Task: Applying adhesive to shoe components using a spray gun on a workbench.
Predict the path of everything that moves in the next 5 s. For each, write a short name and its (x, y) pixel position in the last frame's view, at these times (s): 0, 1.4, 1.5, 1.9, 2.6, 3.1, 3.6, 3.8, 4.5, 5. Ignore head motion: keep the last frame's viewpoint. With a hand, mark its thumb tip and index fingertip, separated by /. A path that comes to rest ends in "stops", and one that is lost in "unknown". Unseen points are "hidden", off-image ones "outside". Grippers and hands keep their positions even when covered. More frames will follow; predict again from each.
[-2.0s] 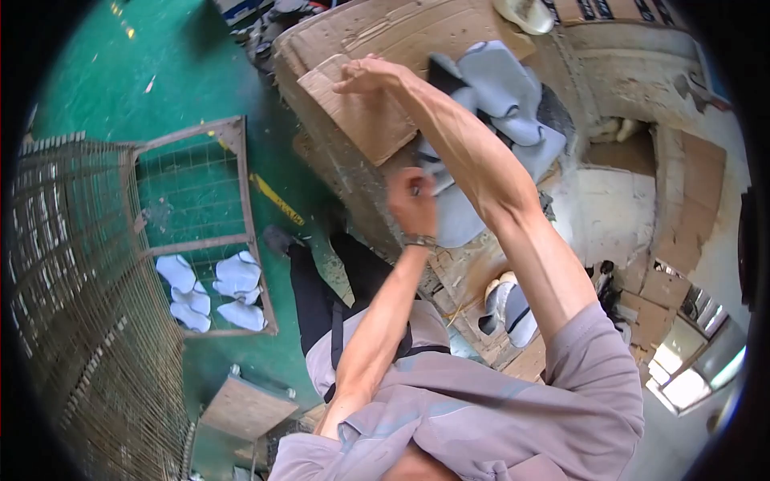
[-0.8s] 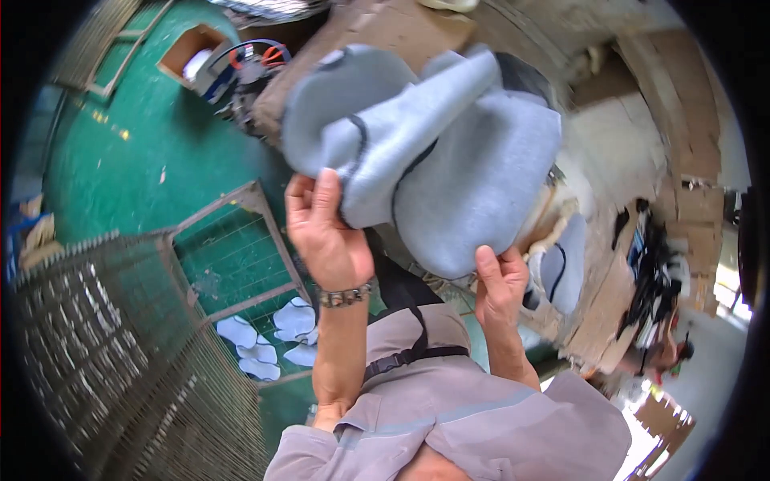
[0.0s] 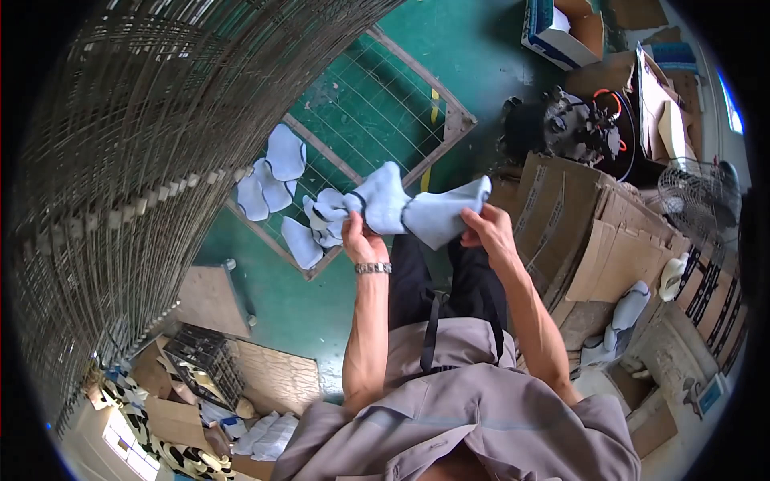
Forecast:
bunch of grey-blue fabric pieces: (409, 207) (366, 99) stops
bunch of grey-blue fabric pieces: (618, 325) (618, 325) (618, 325) (618, 325) (614, 318) (682, 335) (485, 149) (420, 129) (412, 151) (405, 148)
left hand: (350, 213)/(352, 206) (365, 165)/(358, 168) (366, 167)/(358, 170) (457, 151)/(454, 145) (619, 317)/(618, 298) (698, 327)/(705, 313) (450, 175)/(415, 163) (389, 155)/(363, 155) (404, 188)/(409, 196) (365, 193)/(358, 187)
right hand: (466, 209)/(462, 215) (374, 127)/(366, 114) (374, 130)/(367, 116) (461, 201)/(461, 195) (588, 360)/(582, 358) (673, 401)/(677, 395) (566, 162)/(561, 156) (479, 116)/(478, 112) (411, 182)/(404, 171) (436, 214)/(434, 206)

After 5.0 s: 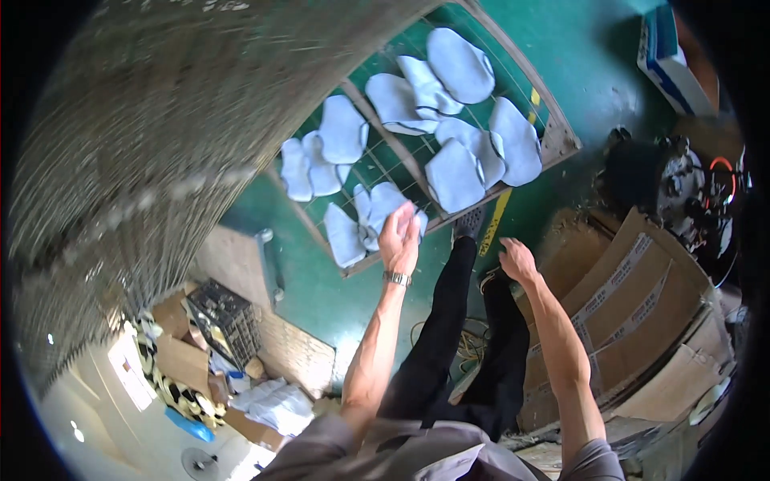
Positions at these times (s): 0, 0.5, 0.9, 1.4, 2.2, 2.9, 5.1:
wire mesh shelf: hidden (236, 93) (409, 151) (426, 244) (470, 242) stops
metal spray gun with green ring: (576, 463) (576, 463) (576, 463) (576, 463) (576, 463) (575, 471) outside
yellow spray gun hoses: (524, 448) (524, 448) (524, 448) (524, 448) (524, 448) (494, 453) outside
left hand: (421, 216)/(412, 203) (324, 157)/(300, 135) (427, 262)/(427, 240) (438, 314)/(441, 302) (453, 320)/(453, 310) (556, 436)/(564, 428) (487, 400)/(492, 391)
right hand: (506, 253)/(506, 240) (522, 364)/(525, 355) (476, 382)/(479, 371) (488, 449)/(492, 443) (556, 451)/(558, 453) (564, 465)/(564, 465) outside

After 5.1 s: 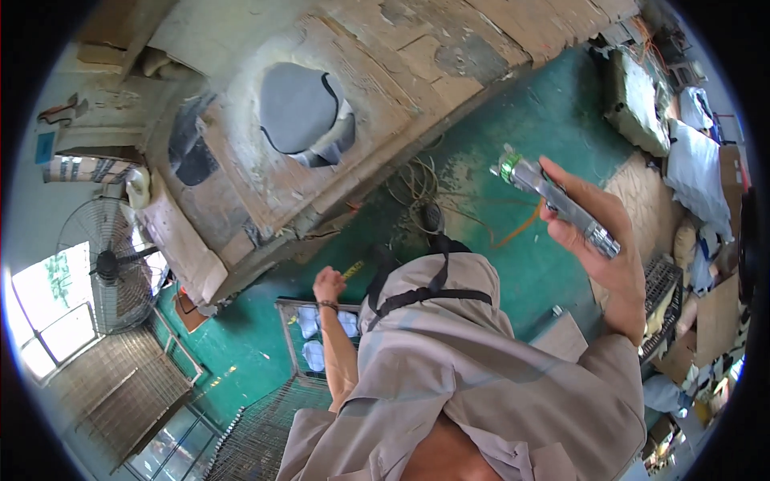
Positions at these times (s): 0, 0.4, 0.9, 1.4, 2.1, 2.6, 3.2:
metal spray gun with green ring: (556, 202) (610, 211) (673, 200) (613, 202) (592, 195) (607, 193) (583, 193)
yellow spray gun hoses: (511, 231) (526, 198) (552, 207) (550, 210) (540, 204) (535, 188) (540, 214)
left hand: (331, 270)/(330, 266) (352, 300)/(354, 299) (365, 248)/(365, 243) (374, 306)/(378, 302) (387, 279)/(385, 275) (381, 293)/(379, 291) (386, 294)/(388, 290)
right hand: (550, 231)/(545, 163) (605, 242)/(605, 163) (661, 217)/(657, 186) (602, 219)/(607, 184) (586, 203)/(591, 168) (604, 209)/(607, 165) (583, 207)/(585, 163)

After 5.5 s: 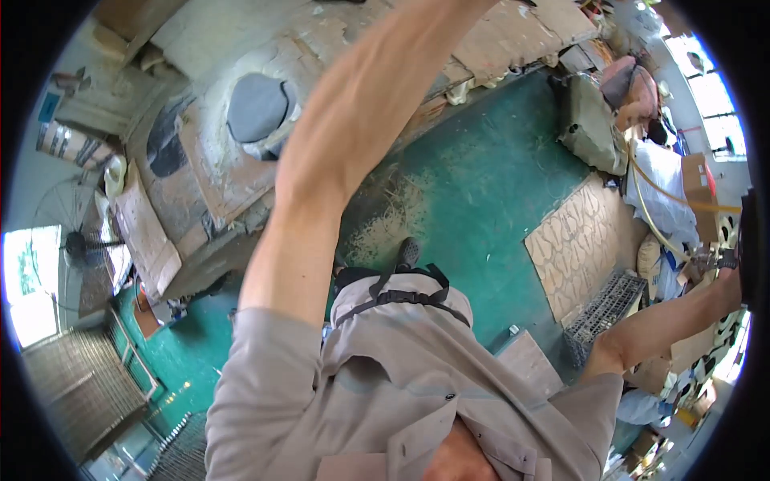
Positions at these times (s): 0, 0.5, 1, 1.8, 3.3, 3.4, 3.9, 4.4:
metal spray gun with green ring: hidden hidden (715, 303) (658, 173) (522, 122) (512, 124) (465, 130) (463, 130)
yellow spray gun hoses: (656, 192) (577, 218) (549, 260) (466, 219) (442, 123) (436, 135) (417, 138) (411, 145)
left hand: (450, 41)/(445, 45) (540, 159)/(538, 160) (324, 214)/(326, 212) (356, 246)/(348, 249) (344, 247)/(344, 244) (345, 246)/(344, 243) (348, 281)/(346, 284) (344, 261)/(343, 257)

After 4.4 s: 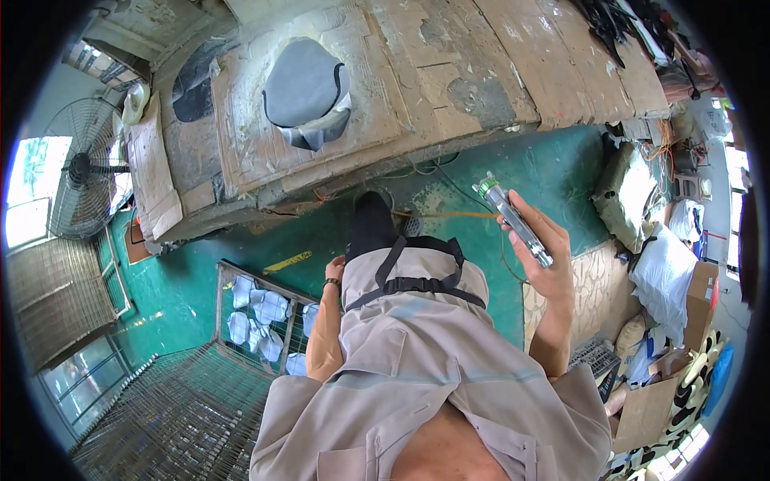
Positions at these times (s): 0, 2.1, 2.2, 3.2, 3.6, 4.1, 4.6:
metal spray gun with green ring: (514, 219) (243, 282) (249, 289) (228, 240) (244, 253) (263, 244) (309, 244)
yellow spray gun hoses: (451, 214) (257, 349) (261, 351) (214, 255) (224, 247) (239, 244) (272, 236)
left hand: (344, 261)/(344, 255) (211, 323)/(178, 291) (214, 322)/(183, 295) (249, 339)/(232, 332) (235, 338)/(224, 362) (236, 335)/(223, 352) (248, 345)/(234, 364)
right hand: (516, 235)/(512, 192) (242, 285)/(228, 236) (245, 289)/(236, 243) (244, 295)/(231, 251) (256, 296)/(245, 252) (268, 287)/(265, 250) (306, 284)/(320, 246)

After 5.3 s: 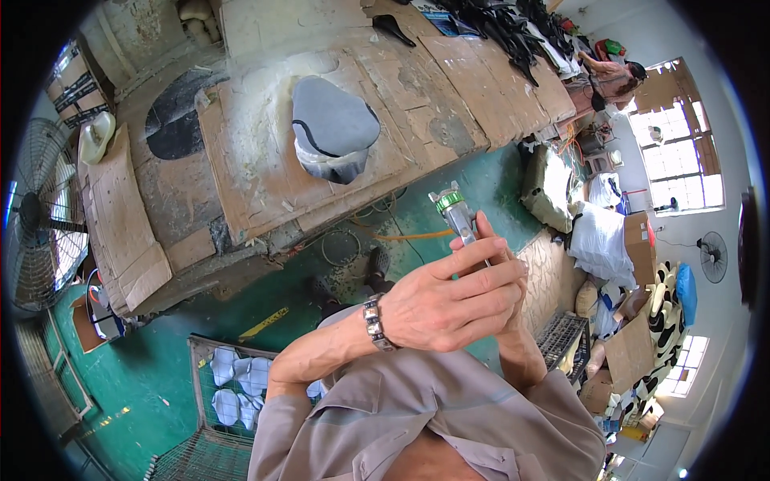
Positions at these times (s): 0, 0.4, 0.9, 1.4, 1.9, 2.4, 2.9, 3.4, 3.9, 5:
metal spray gun with green ring: (461, 224) (454, 221) (441, 213) (463, 306) (492, 332) (545, 264) (570, 217) (561, 205) (485, 205) (549, 199)
yellow spray gun hoses: (411, 237) (404, 233) (362, 241) (370, 260) (404, 275) (479, 234) (524, 195) (511, 180) hidden (495, 157)
left hand: (474, 313)/(505, 304) (461, 305)/(502, 295) (466, 322)/(479, 275) (316, 283)/(314, 274) (314, 330)/(313, 328) (325, 306)/(324, 306) (338, 307)/(337, 306) (330, 234)/(327, 229) (509, 212)/(506, 187) (312, 187)/(309, 179)
right hand: (459, 263)/(476, 224) (463, 254)/(464, 218) (459, 261)/(459, 200) (469, 318)/(460, 253) (496, 335)/(492, 293) (545, 276)/(544, 242) (571, 229)/(568, 194) (561, 217)/(554, 179) (476, 216)/(470, 185) (558, 203)/(538, 175)

